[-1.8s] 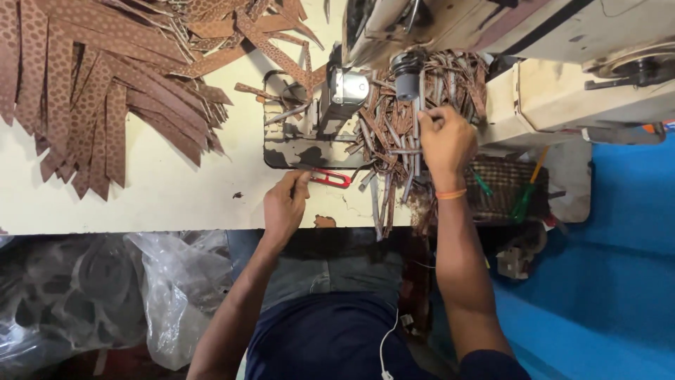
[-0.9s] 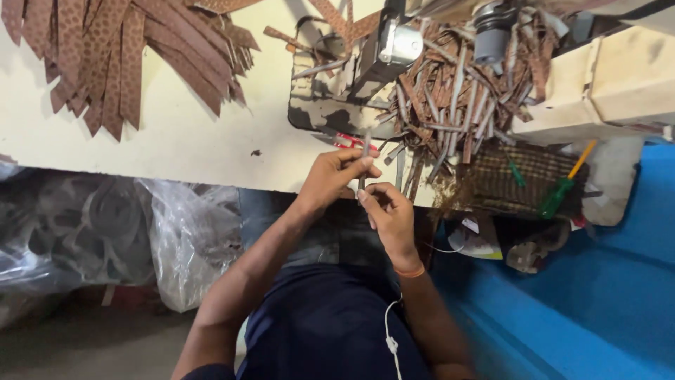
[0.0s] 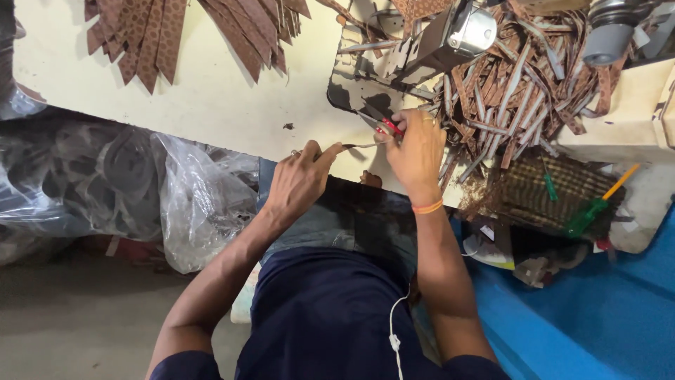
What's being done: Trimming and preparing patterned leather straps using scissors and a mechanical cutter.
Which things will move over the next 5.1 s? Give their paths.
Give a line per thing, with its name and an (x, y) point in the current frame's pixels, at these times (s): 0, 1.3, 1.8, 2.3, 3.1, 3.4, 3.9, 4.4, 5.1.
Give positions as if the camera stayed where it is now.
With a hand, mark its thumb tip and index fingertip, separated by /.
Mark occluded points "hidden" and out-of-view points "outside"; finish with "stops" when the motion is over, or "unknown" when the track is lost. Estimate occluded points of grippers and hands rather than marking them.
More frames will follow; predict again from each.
red thread snips: (386, 125) (366, 169) (364, 168) (391, 146) (401, 153) stops
thin brown leather strip: (353, 147) (359, 147) (359, 148) (343, 157) (385, 160) (386, 143) (397, 162) (392, 166) (418, 182)
wide spotted leather strap: hidden hidden hidden hidden outside (408, 210) (433, 207) (431, 205) (418, 221)
left hand: (322, 164)/(339, 144) (328, 174)/(344, 149) (327, 176)/(341, 151) (310, 172)/(328, 156) outside (359, 164)/(361, 156) (388, 170)/(390, 161) (390, 168)/(394, 165) (395, 199)/(404, 183)
right hand: (379, 134)/(398, 125) (374, 171)/(380, 171) (377, 165)/(381, 168) (388, 158)/(392, 134) (385, 177)/(380, 171) (389, 176)/(383, 165) (395, 194)/(392, 174) (393, 201)/(390, 185) (417, 195)/(418, 187)

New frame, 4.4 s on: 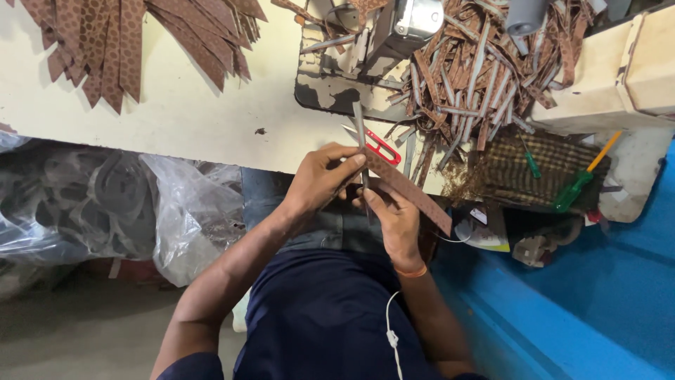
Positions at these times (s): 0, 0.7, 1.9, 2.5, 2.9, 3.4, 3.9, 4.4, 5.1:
red thread snips: (377, 145) (377, 145) (377, 145) (377, 145) (377, 145) (377, 145) (377, 145) (377, 145) (388, 154)
thin brown leather strip: (363, 158) (391, 174) (399, 179) (387, 145) (406, 43) (356, 2) outside outside outside
wide spotted leather strap: (407, 192) (398, 215) (415, 223) (406, 179) (407, 74) outside outside outside outside
left hand: (359, 161)/(365, 157) (369, 191)/(377, 174) (378, 202)/(373, 192) (369, 171)/(359, 155) (391, 93)/(382, 62) (384, 31)/(375, 12) (381, 17)/outside (377, 24)/outside (384, 74)/(365, 9)
right hand: (369, 193)/(364, 178) (387, 184)/(388, 176) (392, 168)/(411, 159) (377, 185)/(390, 157) (396, 125)/(412, 80) (393, 64)/(401, 14) (403, 38)/(415, 1) (412, 39)/outside (376, 143)/(383, 123)

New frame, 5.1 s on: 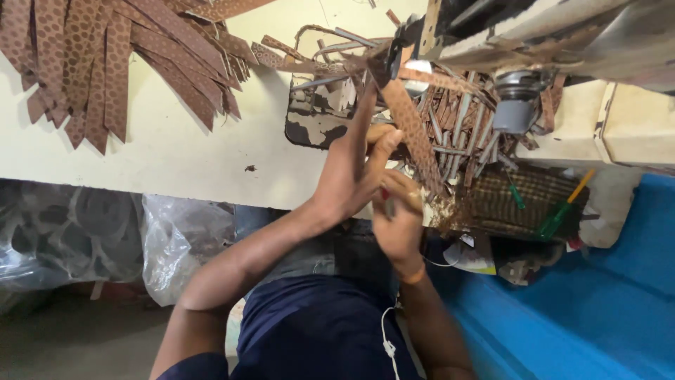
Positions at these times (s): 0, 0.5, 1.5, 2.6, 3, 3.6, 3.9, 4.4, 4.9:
red thread snips: (385, 195) (383, 194) (350, 151) (338, 184) (355, 159) (365, 162) stops
thin brown leather strip: (422, 78) (423, 104) (423, 104) (423, 104) (423, 104) (385, 105) (385, 92) (389, 88) hidden
wide spotted leather strap: (411, 129) (445, 192) (445, 192) (445, 192) (445, 192) (422, 68) (409, 66) (380, 16) (387, 34)
stitched spotted leather strap with thin strip: (280, 59) (328, 104) (321, 129) (303, 218) hidden hidden hidden hidden hidden
left hand: (386, 134)/(368, 77) (327, 106)/(315, 82) (318, 141)/(318, 132) (284, 192)/(278, 187) (268, 16)/(264, 12) (379, 98)/(383, 74) (380, 99)/(378, 70) (380, 87)/(380, 55) outside/(363, 6)
right hand: (375, 189)/(382, 172) (388, 191)/(385, 185) (361, 135)/(345, 164) (349, 162)/(324, 185) (349, 167)/(353, 157) (416, 121)/(411, 78) (416, 126)/(410, 72) (660, 186)/(653, 182) outside

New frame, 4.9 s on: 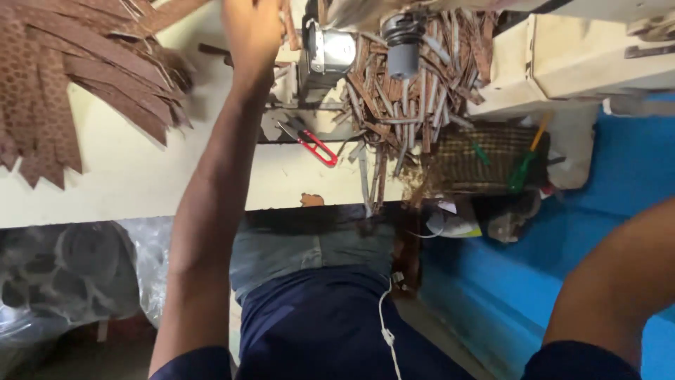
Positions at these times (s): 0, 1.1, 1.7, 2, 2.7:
red thread snips: (311, 145) (311, 145) (295, 196) (288, 206) (290, 206)
wide spotted leather strap: (288, 23) (292, 49) stops
thin brown leather strip: hidden (301, 200) (264, 186) (276, 179) (273, 182)
left hand: outside/(274, 4) (285, 208)/(290, 201) (253, 203)/(257, 193) (256, 210)/(259, 192) (254, 220)/(256, 195)
right hand: (660, 201)/(665, 189) (319, 196)/(317, 190) (300, 193)/(304, 190) (292, 202)/(298, 201) (286, 209)/(292, 205)

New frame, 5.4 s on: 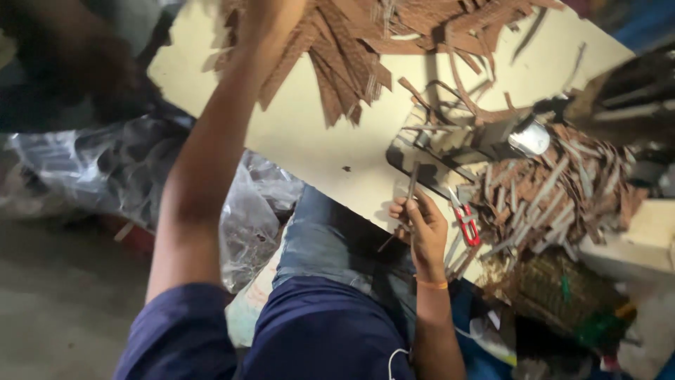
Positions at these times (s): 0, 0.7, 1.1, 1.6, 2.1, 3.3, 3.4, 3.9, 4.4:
thin brown leather strip: (408, 203) (442, 219) (430, 233) (444, 243) (445, 248) (453, 224) (459, 217) (510, 153) (499, 148)
wide spotted leather strap: hidden (472, 287) (463, 240) (459, 268) (455, 288) (460, 271) (471, 256) (541, 182) (543, 158)
right hand: (413, 200)/(411, 188) (444, 243)/(432, 234) (431, 270)/(431, 262) (444, 252)/(444, 247) (448, 255)/(454, 251) (455, 244)/(468, 233) (444, 247)/(462, 232) (511, 172)/(539, 141) (506, 152)/(533, 129)

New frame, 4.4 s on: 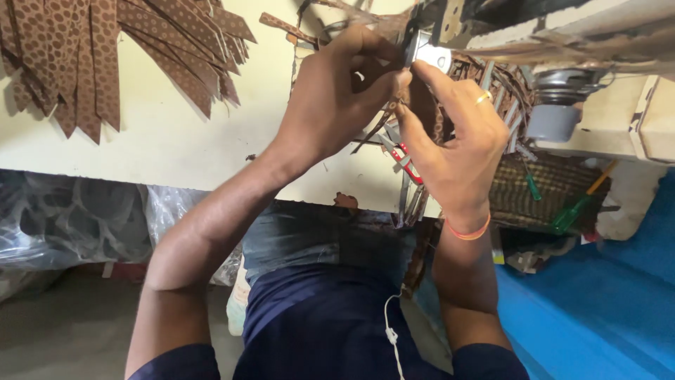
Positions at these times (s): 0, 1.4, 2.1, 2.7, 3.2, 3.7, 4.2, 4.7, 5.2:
red thread snips: (403, 161) (396, 163) (379, 177) (364, 149) (363, 157) (367, 165) stops
wide spotted leather strap: (364, 19) (364, 19) (353, 69) (343, 96) outside hidden hidden hidden hidden
thin brown leather strip: (394, 103) (441, 69) (441, 69) (441, 69) (441, 69) (397, 94) (409, 56) (417, 61) hidden
wide spotted leather strap: (436, 121) (441, 153) (441, 153) (441, 153) (441, 153) (446, 66) outside outside outside
left hand: (399, 77)/(388, 56) (375, 63)/(331, 2) (331, 98)/(331, 88) (308, 130)/(308, 127) outside (381, 110)/(391, 71) (405, 100)/(395, 45) (380, 62)/(387, 31) outside
right hand: (402, 108)/(420, 72) (400, 177)/(409, 153) (392, 155)/(361, 157) (366, 117)/(347, 139) (357, 162)/(372, 142) (404, 126)/(440, 78) (406, 120)/(440, 68) unknown

